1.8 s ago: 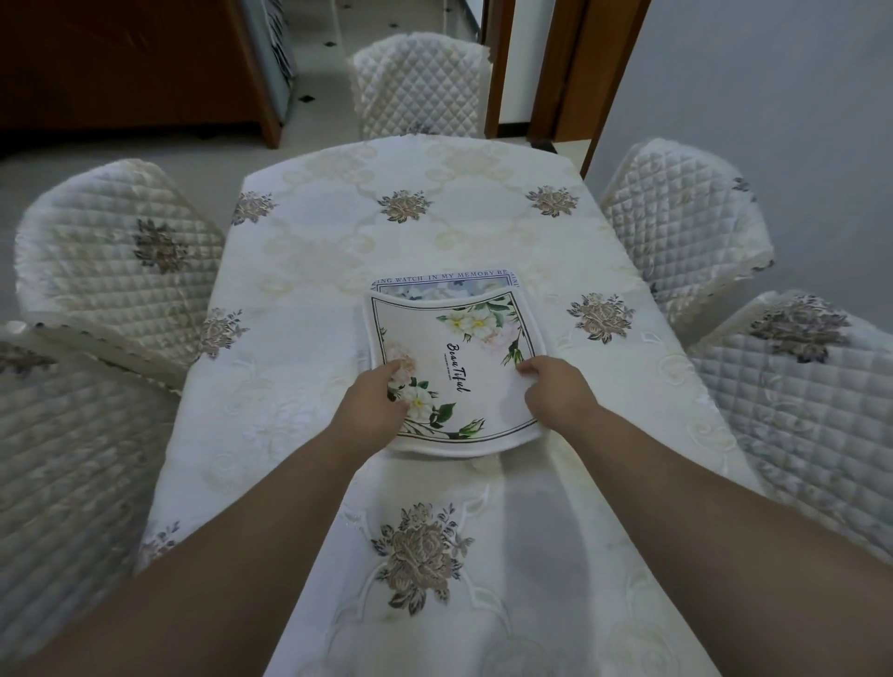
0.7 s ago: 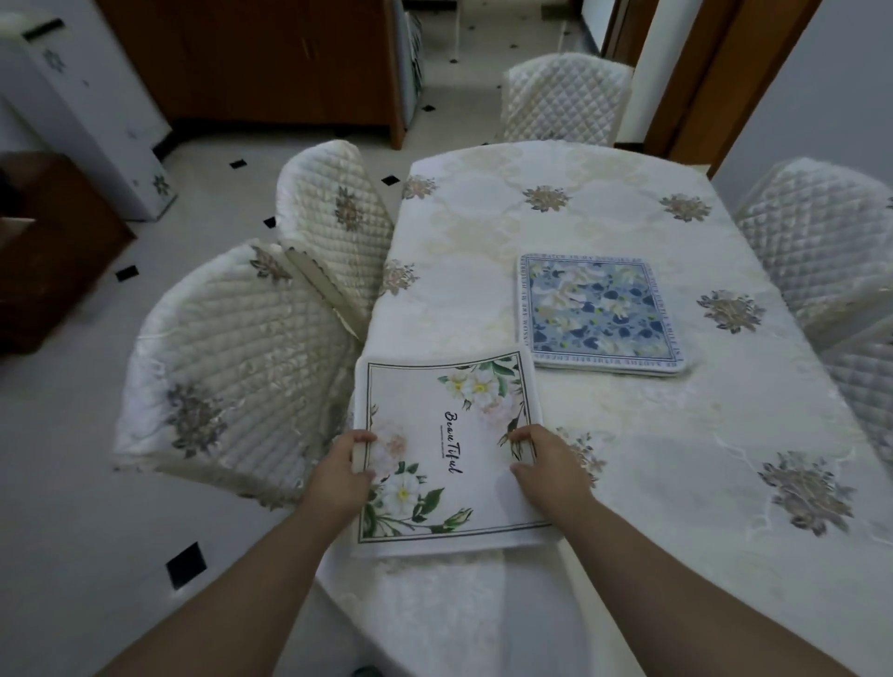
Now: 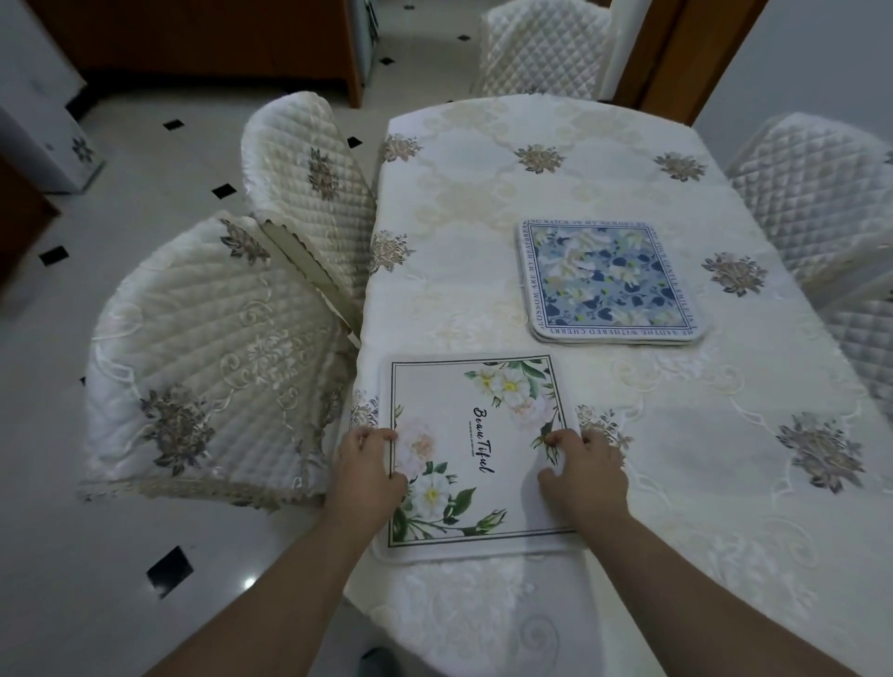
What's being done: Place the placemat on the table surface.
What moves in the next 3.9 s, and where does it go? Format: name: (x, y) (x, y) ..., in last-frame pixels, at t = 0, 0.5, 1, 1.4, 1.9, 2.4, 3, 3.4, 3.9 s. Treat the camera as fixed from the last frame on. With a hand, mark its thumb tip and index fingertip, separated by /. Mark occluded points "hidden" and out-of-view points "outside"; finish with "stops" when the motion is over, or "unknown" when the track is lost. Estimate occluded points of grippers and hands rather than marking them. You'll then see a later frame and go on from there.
blue floral placemat: (606, 278) (606, 278) (606, 278) (606, 278) (606, 278) (606, 278) (606, 278) (606, 274) (627, 288)
left hand: (393, 477)/(393, 439) (479, 516)/(475, 466) (486, 526)/(483, 480) (423, 513)/(396, 463) (448, 434)/(430, 392) (451, 379)/(424, 344) (542, 301)/(514, 279) (568, 292)/(553, 290) (579, 292)/(579, 271)
right hand: (551, 478)/(551, 443) (499, 496)/(520, 448) (496, 512)/(516, 462) (551, 507)/(576, 464) (523, 429)/(534, 394) (529, 378)/(544, 346) (635, 298)/(652, 286) (649, 311)/(670, 301) (700, 306)/(683, 287)

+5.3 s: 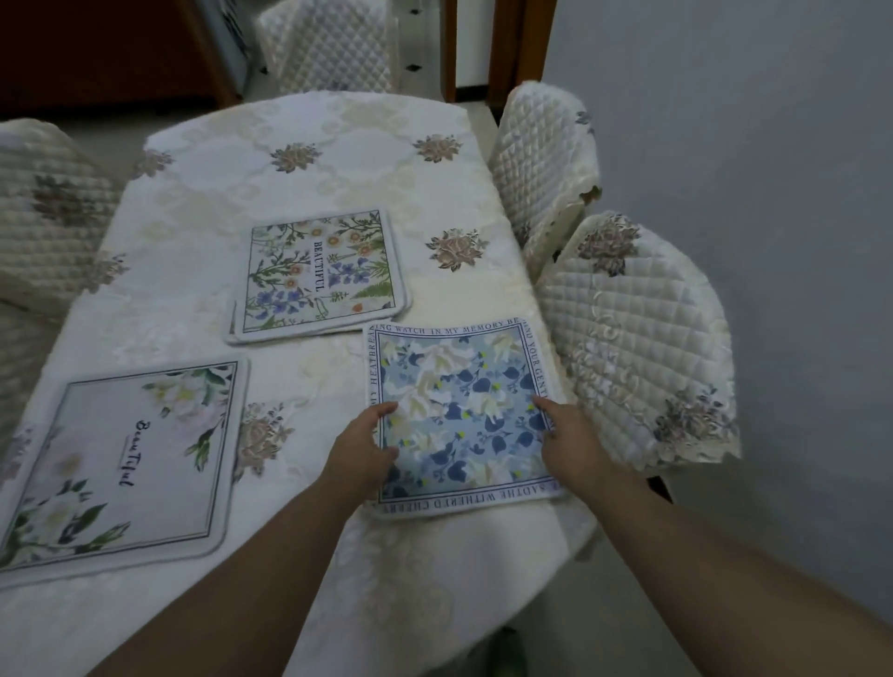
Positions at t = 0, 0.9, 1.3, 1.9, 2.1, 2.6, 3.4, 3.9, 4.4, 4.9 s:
wildflower placemat printed BEAUTIFUL: (318, 271) (318, 271) (318, 271) (318, 271) (318, 271) (318, 271) (312, 283) (143, 309) outside outside
left hand: (396, 445)/(395, 404) (473, 477)/(464, 437) (409, 450)/(386, 412) (435, 365)/(407, 333) (413, 369)/(385, 338) (273, 307)/(254, 295) (230, 298)/(233, 270) outside outside outside
right hand: (551, 434)/(536, 397) (484, 466)/(492, 426) (531, 439)/(547, 404) (490, 351)/(505, 322) (490, 353)/(510, 326) (384, 280)/(400, 267) (366, 284)/(353, 266) (217, 305)/(185, 269) outside outside

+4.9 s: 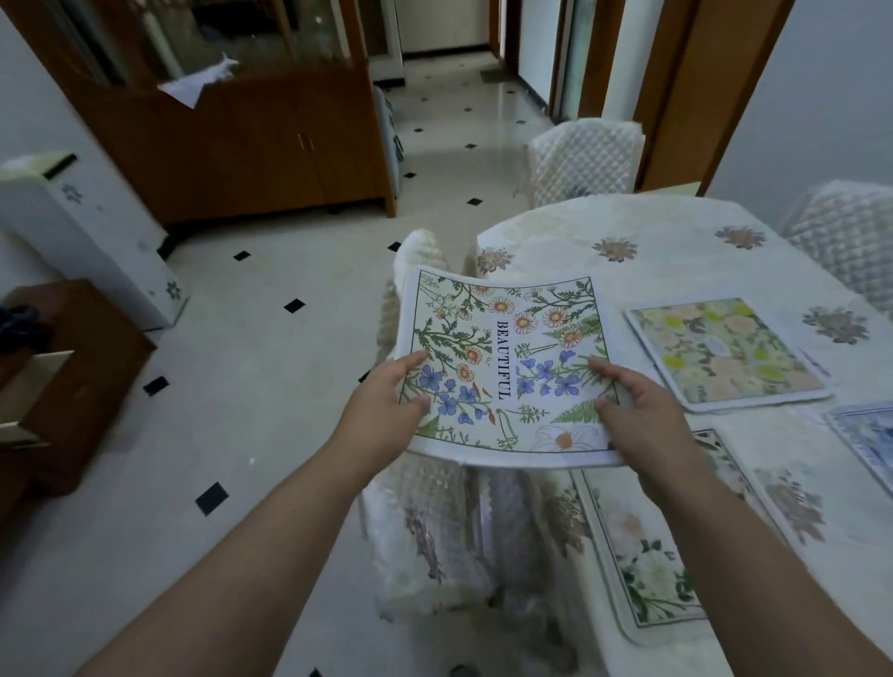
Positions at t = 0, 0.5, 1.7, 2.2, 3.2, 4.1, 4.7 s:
wildflower placemat printed BEAUTIFUL: (504, 364) (419, 305) (507, 237) (551, 269) (552, 279) stops
left hand: (427, 397)/(428, 350) (350, 309)/(360, 279) (472, 220)/(490, 209) (520, 254)/(538, 245) (509, 269)/(524, 259) (525, 262)/(540, 248) (570, 265)/(586, 252)
right hand: (604, 405)/(588, 362) (478, 346)/(476, 312) (519, 271)/(533, 257) (547, 302)/(566, 295) (530, 302)/(556, 307) (542, 301)/(571, 308) (592, 293)/(623, 301)

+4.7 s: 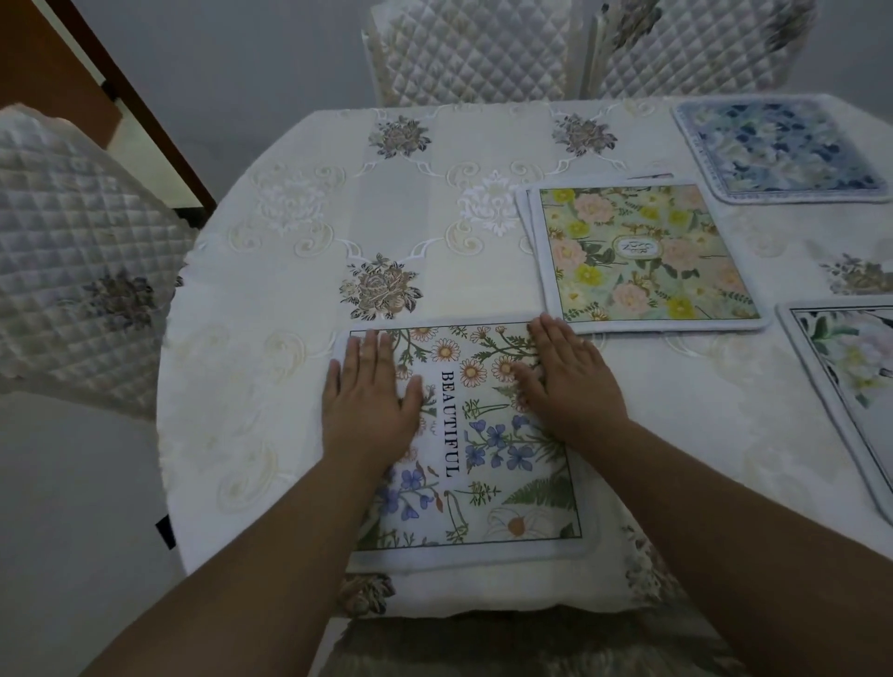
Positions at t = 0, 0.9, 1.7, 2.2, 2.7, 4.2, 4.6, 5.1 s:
yellow-green floral placemat: (636, 248) (640, 247) (584, 231) (59, 420) (16, 327) (263, 252) (283, 242) (294, 241)
left hand: (415, 376)/(382, 333) (586, 268)/(575, 270) (429, 286)/(423, 217) outside outside (203, 201)/(249, 187) (230, 197)/(272, 184) (245, 192)/(286, 179)
right hand: (522, 362)/(541, 318) (725, 310)/(744, 293) (713, 326)/(703, 281) (185, 577)/(186, 459) (79, 442)/(104, 357) (206, 329)/(254, 313) (219, 319)/(265, 309) (234, 307)/(278, 301)

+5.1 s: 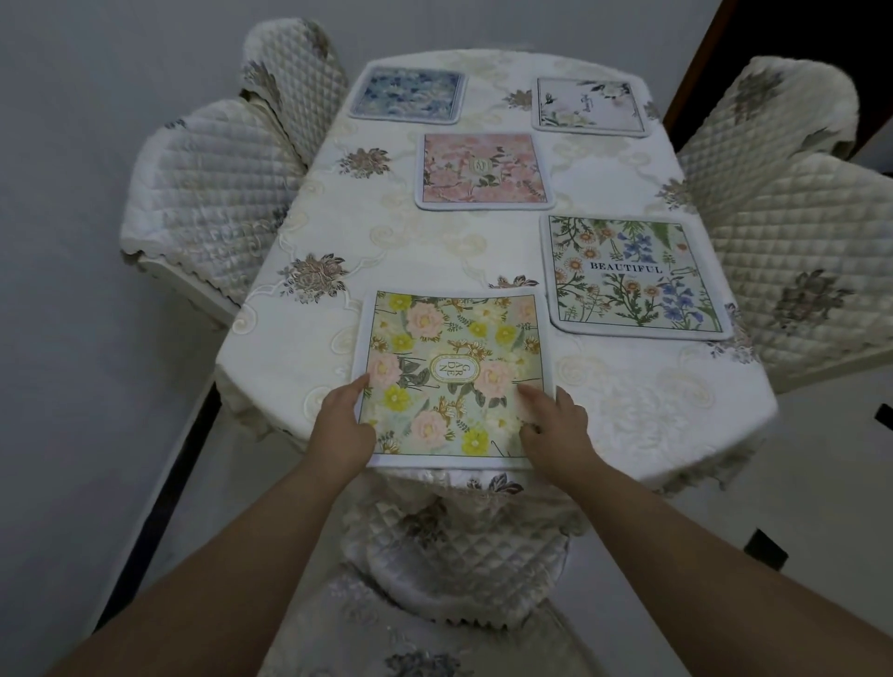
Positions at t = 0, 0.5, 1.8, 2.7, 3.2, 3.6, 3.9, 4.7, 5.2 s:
left hand: (362, 430)/(362, 377) (454, 424)/(457, 380) (413, 340)/(379, 296) outside outside outside/(6, 229) (185, 190)/(209, 164) (415, 180)/(432, 164) (421, 184)/(419, 184)
right hand: (530, 428)/(522, 388) (474, 434)/(476, 392) (498, 343)/(517, 313) (265, 631)/(325, 511) outside/(45, 378) (158, 314)/(237, 288) (292, 240)/(342, 232) (418, 176)/(453, 188) (445, 163)/(475, 169)

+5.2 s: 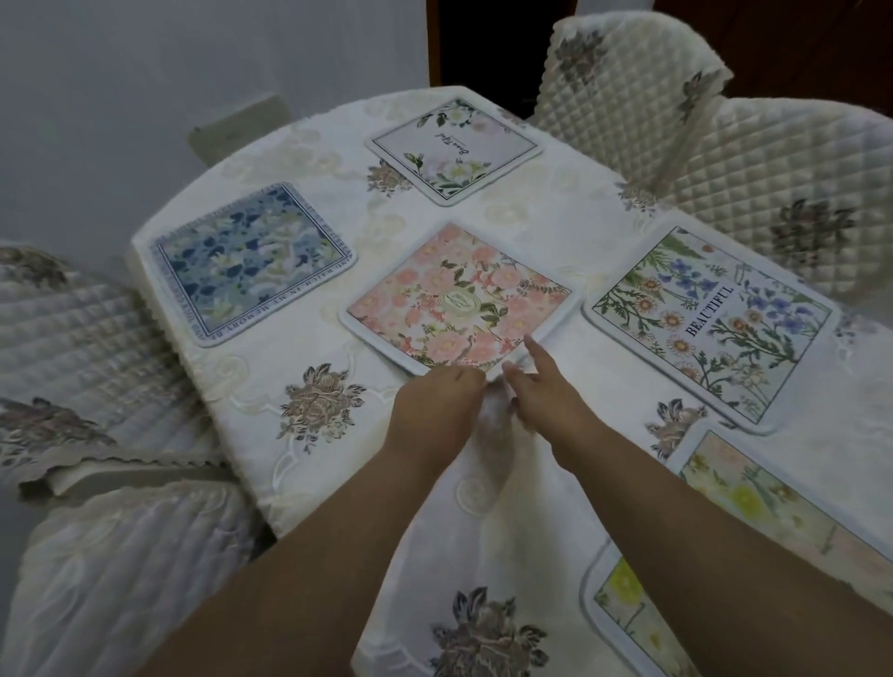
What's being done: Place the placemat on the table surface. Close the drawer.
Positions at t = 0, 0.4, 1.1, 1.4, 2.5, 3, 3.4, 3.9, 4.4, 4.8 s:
pink floral placemat: (459, 303) (473, 361) (446, 486) (442, 489) (436, 503) stops
left hand: (470, 393)/(468, 396) (425, 407)/(419, 386) (328, 448)/(332, 428) (330, 464)/(322, 416) (425, 427)/(407, 387) (403, 431)/(357, 395) (378, 461)/(324, 432) (392, 487)/(358, 444) outside unknown
right hand: (502, 356)/(524, 329) (517, 419)/(532, 360) (467, 596)/(495, 537) (475, 590)/(514, 537) (440, 406)/(457, 367) (456, 406)/(477, 362) (496, 425)/(525, 384) (537, 440)/(568, 405) outside unknown

